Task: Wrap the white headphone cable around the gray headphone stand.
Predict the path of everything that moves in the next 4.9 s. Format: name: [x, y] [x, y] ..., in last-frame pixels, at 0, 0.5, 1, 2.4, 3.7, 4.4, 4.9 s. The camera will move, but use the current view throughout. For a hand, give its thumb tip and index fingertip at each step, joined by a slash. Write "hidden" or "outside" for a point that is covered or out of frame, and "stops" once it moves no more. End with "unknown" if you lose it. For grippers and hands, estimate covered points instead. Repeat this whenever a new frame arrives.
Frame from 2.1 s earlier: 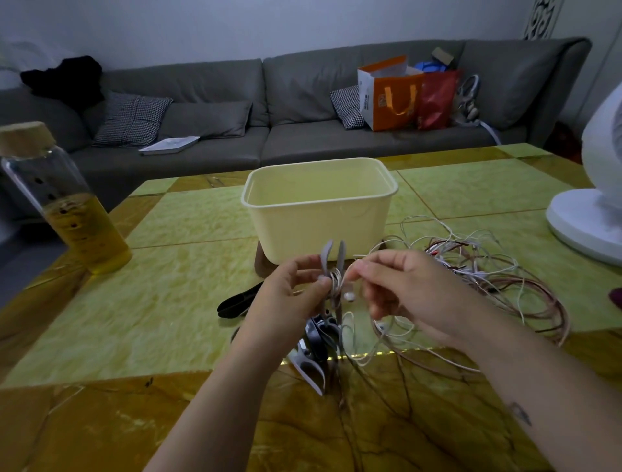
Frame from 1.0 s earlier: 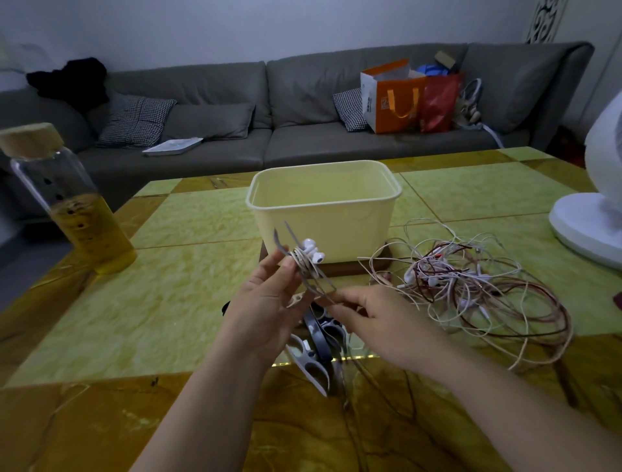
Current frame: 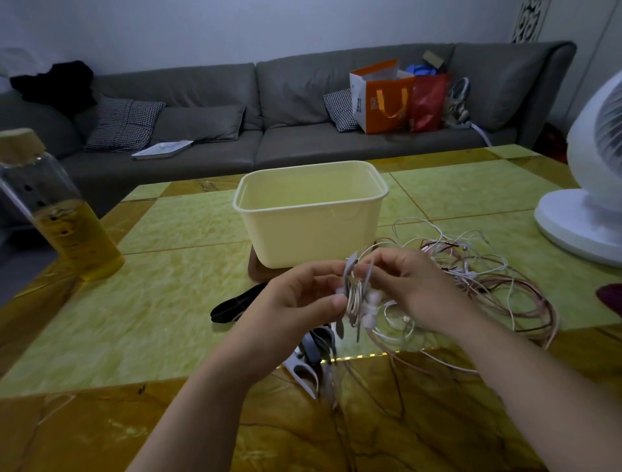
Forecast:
gray headphone cable winder: [353, 297] [276, 261] [326, 288] [244, 238] [323, 274] [348, 322] [327, 269]
white earphones: [357, 300] [279, 259] [329, 291] [244, 235] [325, 277] [348, 326] [328, 268]
left hand: [350, 297]/[357, 272] [270, 260]/[270, 244] [323, 287]/[325, 265] [239, 239]/[252, 222] [320, 274]/[319, 253] [340, 322]/[356, 298] [323, 266]/[338, 247]
right hand: [347, 270]/[348, 281] [321, 305]/[311, 312] [339, 287]/[344, 292] [326, 273]/[316, 298] [329, 273]/[329, 283] [353, 264]/[354, 264] [324, 258]/[320, 291]

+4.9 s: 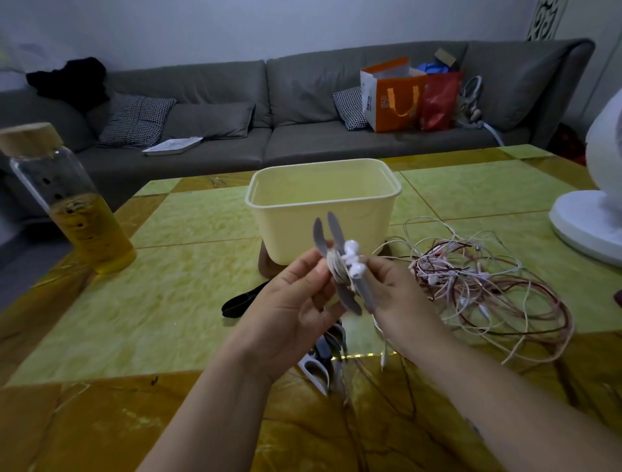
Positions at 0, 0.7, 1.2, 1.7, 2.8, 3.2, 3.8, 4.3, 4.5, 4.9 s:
gray headphone cable winder: [341, 266] [302, 262] [351, 290] [360, 307] [368, 295] [365, 289] [359, 287] [343, 284] [339, 281] [341, 278]
white earphones: [342, 265] [304, 258] [351, 295] [361, 311] [366, 296] [366, 293] [356, 280] [340, 279] stops
left hand: [337, 263]/[352, 244] [296, 259]/[301, 246] [346, 289]/[348, 264] [352, 304]/[362, 287] [368, 313]/[365, 287] [375, 307]/[365, 271] [365, 280]/[371, 260] [360, 288]/[356, 260] [350, 281]/[349, 254] [349, 278]/[355, 259]
right hand: [337, 255]/[333, 288] [333, 291]/[318, 291] [352, 293]/[379, 293] [375, 268]/[378, 266] [379, 257]/[378, 248] [366, 266]/[368, 259] [367, 260]/[374, 256] [351, 276]/[349, 270] [350, 272]/[347, 262] [375, 248]/[373, 244]

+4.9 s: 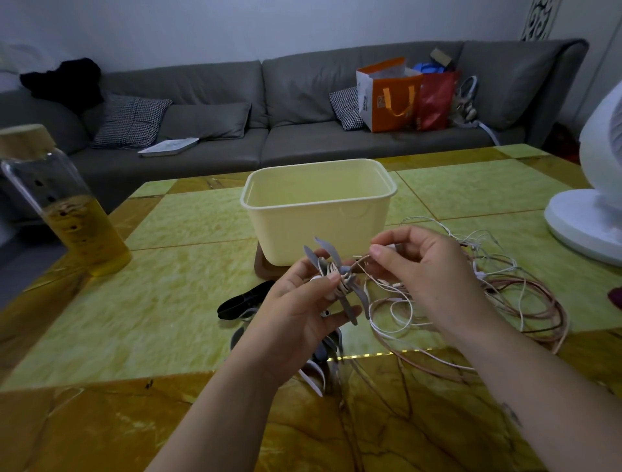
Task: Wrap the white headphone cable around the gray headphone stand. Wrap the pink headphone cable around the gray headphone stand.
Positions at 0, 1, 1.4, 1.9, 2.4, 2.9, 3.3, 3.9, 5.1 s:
gray headphone cable winder: [336, 279] [336, 279] [328, 276] [336, 291] [339, 292] [339, 292] [332, 295] [317, 247] hidden
white earphones: [334, 276] [334, 275] [327, 273] [334, 292] [335, 292] [337, 288] [329, 293] [317, 246] hidden
left hand: [343, 279]/[350, 259] [352, 278]/[340, 251] [343, 275]/[341, 250] [353, 280]/[357, 279] [347, 284]/[355, 267] [351, 295]/[368, 259] [333, 288]/[353, 261] [304, 242]/[309, 228] [373, 329]/[387, 307]
right hand: [370, 249]/[368, 245] [360, 257]/[358, 253] [338, 279]/[341, 270] [344, 286]/[342, 281] [347, 287]/[347, 279] [356, 300]/[356, 290] [345, 303]/[349, 297] [326, 271]/[333, 254] [410, 362]/[410, 362]

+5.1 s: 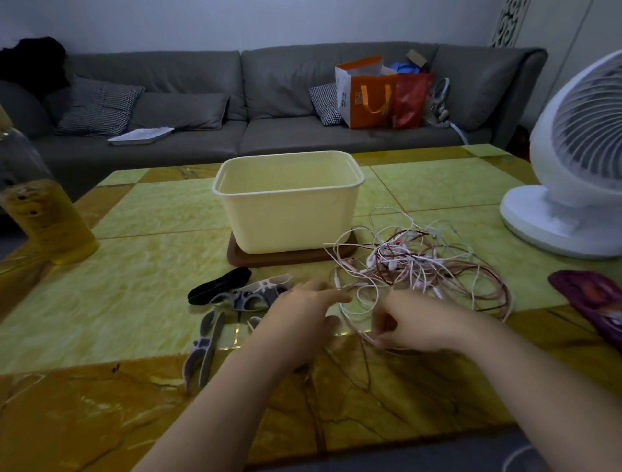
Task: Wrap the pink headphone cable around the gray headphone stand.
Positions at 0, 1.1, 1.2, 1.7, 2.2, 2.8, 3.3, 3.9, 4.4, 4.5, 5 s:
pale pink earphones: [355, 297] [258, 214] [257, 208] [192, 193] [159, 194] [257, 313] [309, 303] [333, 250] [325, 250] [328, 253] [319, 245]
tangled bunch of earphone cables: [413, 268] [408, 265] [412, 265] [409, 268] [392, 269] [393, 270] [396, 268] [399, 264] stops
left hand: [338, 310]/[352, 290] [225, 213]/[241, 207] [228, 208]/[244, 203] [149, 184]/[165, 181] [93, 184]/[107, 178] [257, 235]/[274, 272] [303, 304]/[296, 272] [323, 243]/[326, 256] [323, 248]/[328, 262] [325, 248]/[331, 263] [307, 234]/[326, 251]
right hand: [372, 339]/[372, 339] [392, 220]/[393, 217] [342, 235]/[346, 219] [361, 252]/[360, 255] [379, 245]/[364, 239] [359, 290]/[359, 286] [354, 284]/[339, 279] [374, 279]/[382, 234] [376, 287]/[375, 272] [379, 287]/[380, 274] [375, 277]/[396, 295]

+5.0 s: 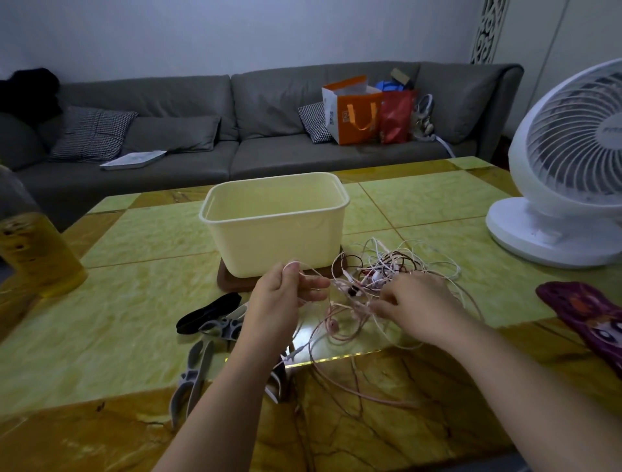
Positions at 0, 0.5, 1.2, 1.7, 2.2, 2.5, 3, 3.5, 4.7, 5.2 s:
pale pink earphones: [305, 270] [299, 271] [302, 294] [287, 285] [295, 304] [275, 302] [223, 297] [197, 294] [237, 61] [285, 79]
tangled bunch of earphone cables: [386, 284] [376, 290] [375, 291] [392, 290] [391, 290] [383, 292] [378, 293] [375, 289] stops
left hand: [292, 259]/[312, 275] [280, 260]/[308, 275] [294, 261]/[303, 285] [262, 248]/[276, 269] [279, 265]/[292, 286] [250, 258]/[248, 274] [182, 240]/[176, 260] [158, 237]/[152, 260] [347, 150]/[314, 135] [319, 74]/[338, 89]
right hand: [363, 298]/[385, 316] [376, 257]/[376, 269] [381, 259]/[381, 253] [331, 298]/[330, 305] [331, 300]/[336, 305] [352, 277]/[352, 288] [392, 260]/[387, 262] [296, 317]/[285, 281] [240, 12]/[229, 26] [322, 163]/[327, 142]

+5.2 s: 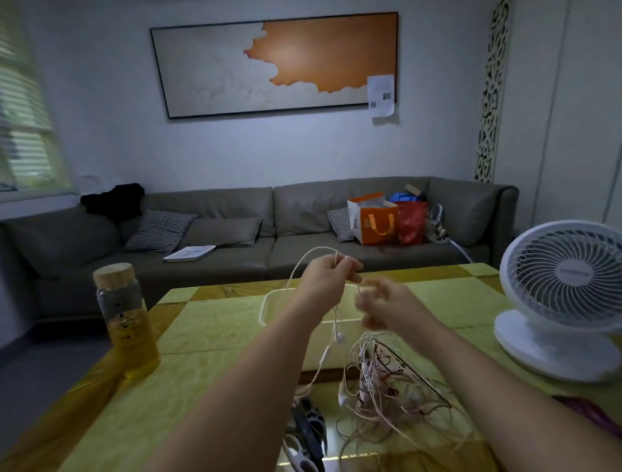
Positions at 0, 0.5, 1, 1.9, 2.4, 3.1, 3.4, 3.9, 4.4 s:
pale pink earphones: [332, 255] [299, 219] [268, 257] [277, 332] [322, 340] [324, 320] [335, 300] [342, 328] [330, 310]
tangled bunch of earphone cables: [384, 384] [409, 360] [399, 377] [372, 371] [356, 379] [366, 357] [372, 342] [383, 382] [378, 361]
left hand: [352, 257]/[362, 267] [307, 220]/[325, 226] [271, 254]/[288, 256] [272, 302]/[283, 307] [338, 329]/[335, 342] [332, 304]/[338, 313] [344, 287]/[353, 292] [353, 317]/[356, 323] [333, 286]/[343, 294]
right hand: [353, 302]/[356, 284] [393, 281]/[394, 295] [395, 336]/[397, 344] [363, 332]/[366, 339] [343, 329]/[340, 337] [342, 307]/[353, 297] [355, 287]/[352, 287] [373, 320]/[373, 327] [376, 301]/[369, 301]

